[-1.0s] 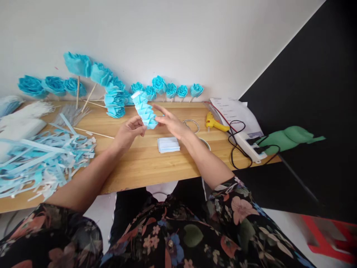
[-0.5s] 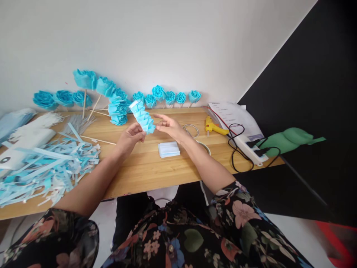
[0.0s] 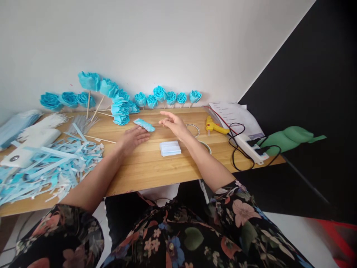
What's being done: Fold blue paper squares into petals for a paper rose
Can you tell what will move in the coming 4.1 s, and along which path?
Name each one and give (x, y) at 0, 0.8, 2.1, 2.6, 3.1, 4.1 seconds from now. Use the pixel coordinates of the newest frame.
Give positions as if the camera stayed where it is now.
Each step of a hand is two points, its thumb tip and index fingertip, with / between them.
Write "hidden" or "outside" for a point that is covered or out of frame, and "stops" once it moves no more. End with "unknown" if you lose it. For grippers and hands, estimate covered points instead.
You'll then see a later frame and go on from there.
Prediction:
left hand: (144, 129)/(145, 127) (152, 134)/(152, 128) (144, 132)/(149, 127) (143, 130)/(145, 125) (136, 121)/(140, 123) (147, 133)/(142, 112)
right hand: (162, 121)/(159, 113) (170, 134)/(163, 130) (163, 136)/(159, 130) (152, 130)/(148, 121) (153, 128)/(147, 118) (151, 128)/(154, 114)

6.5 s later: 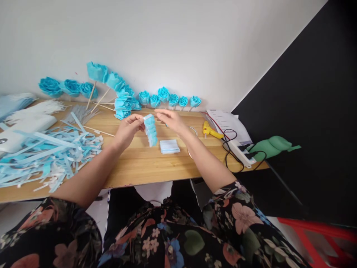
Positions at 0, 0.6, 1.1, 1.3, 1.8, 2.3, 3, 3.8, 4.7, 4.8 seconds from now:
strip of folded blue paper petals: (151, 130) (150, 125) (148, 128) (148, 128) (149, 129) (148, 130) (149, 127) (149, 138) (148, 134) (148, 135)
left hand: (146, 119)/(144, 123) (139, 116)/(139, 119) (146, 121)/(146, 122) (147, 122)/(147, 123) (148, 123)/(148, 123) (148, 123)/(149, 125) (143, 119)/(144, 119) (147, 124)/(145, 127) stops
right hand: (156, 115)/(152, 114) (155, 116)/(154, 118) (150, 123)/(147, 124) (151, 124)/(148, 125) (151, 124)/(147, 126) (152, 125)/(148, 127) (154, 123)/(151, 124) (152, 126)/(153, 130) (153, 124)/(150, 125) (152, 124)/(149, 125)

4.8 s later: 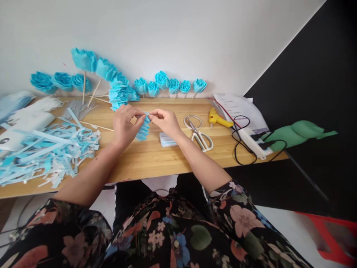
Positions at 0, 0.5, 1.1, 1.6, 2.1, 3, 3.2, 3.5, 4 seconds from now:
strip of folded blue paper petals: (143, 128) (142, 127) (141, 128) (141, 129) (141, 129) (147, 117) (150, 120) stops
left hand: (144, 115)/(143, 118) (145, 115)/(145, 115) (144, 116)/(145, 117) (143, 115)/(145, 118) (144, 115)/(144, 118) (59, 111)/(59, 114) (59, 129)/(58, 133) (54, 132)/(55, 137) (53, 123)/(52, 130)
right hand: (148, 116)/(146, 117) (148, 118)/(144, 118) (149, 118)/(145, 119) (149, 118)/(145, 120) (149, 118)/(145, 119) (152, 102)/(152, 105) (154, 108)/(150, 110) (165, 98)/(160, 96) (197, 121)/(191, 119)

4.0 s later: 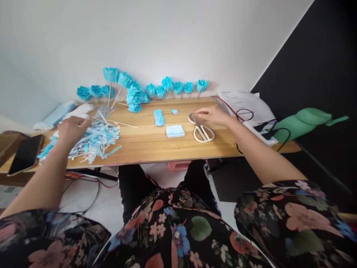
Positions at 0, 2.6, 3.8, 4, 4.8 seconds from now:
white-handled scissors: (201, 128) (207, 118) stops
pale blue paper square: (175, 130) (175, 130) (167, 116) (162, 110) (163, 111)
left hand: (91, 120)/(89, 125) (161, 109)/(165, 103) (170, 117)/(168, 120) (166, 111)/(165, 117) (166, 112)/(167, 118)
right hand: (199, 115)/(194, 114) (183, 124)/(181, 125) (174, 110)/(172, 110) (176, 106)/(172, 102) (167, 116)/(164, 108)

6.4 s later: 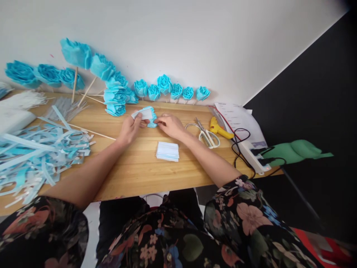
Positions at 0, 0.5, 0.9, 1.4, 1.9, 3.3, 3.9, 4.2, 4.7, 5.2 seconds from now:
right hand: (160, 123)/(153, 123) (160, 123)/(153, 123) (160, 124)/(153, 125) (159, 124)/(153, 125) (160, 124)/(153, 124) (160, 124)/(151, 125) (160, 124)/(152, 125) (159, 123)/(152, 124) (162, 123)/(153, 123) (160, 114)/(152, 112)

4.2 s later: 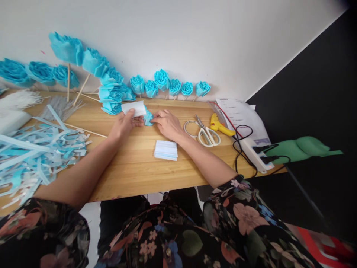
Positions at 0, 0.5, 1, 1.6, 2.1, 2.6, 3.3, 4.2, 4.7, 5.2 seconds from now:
pale blue paper square: (134, 109) (137, 112) (141, 113) (144, 118) (150, 123) (151, 124) (155, 116) (154, 117) stops
left hand: (135, 107)/(140, 112) (139, 110)/(141, 113) (144, 112)/(145, 118) (148, 115)/(146, 121) (150, 118)/(150, 127) (158, 127)/(153, 131) (153, 120)/(152, 127) stops
right hand: (157, 121)/(150, 122) (160, 121)/(151, 121) (157, 112)/(149, 110) (165, 120)/(158, 111) (159, 124)/(158, 125) (159, 123)/(160, 124) (159, 126)/(155, 108) (157, 128)/(153, 131) (156, 124)/(154, 125) (157, 123)/(158, 123)

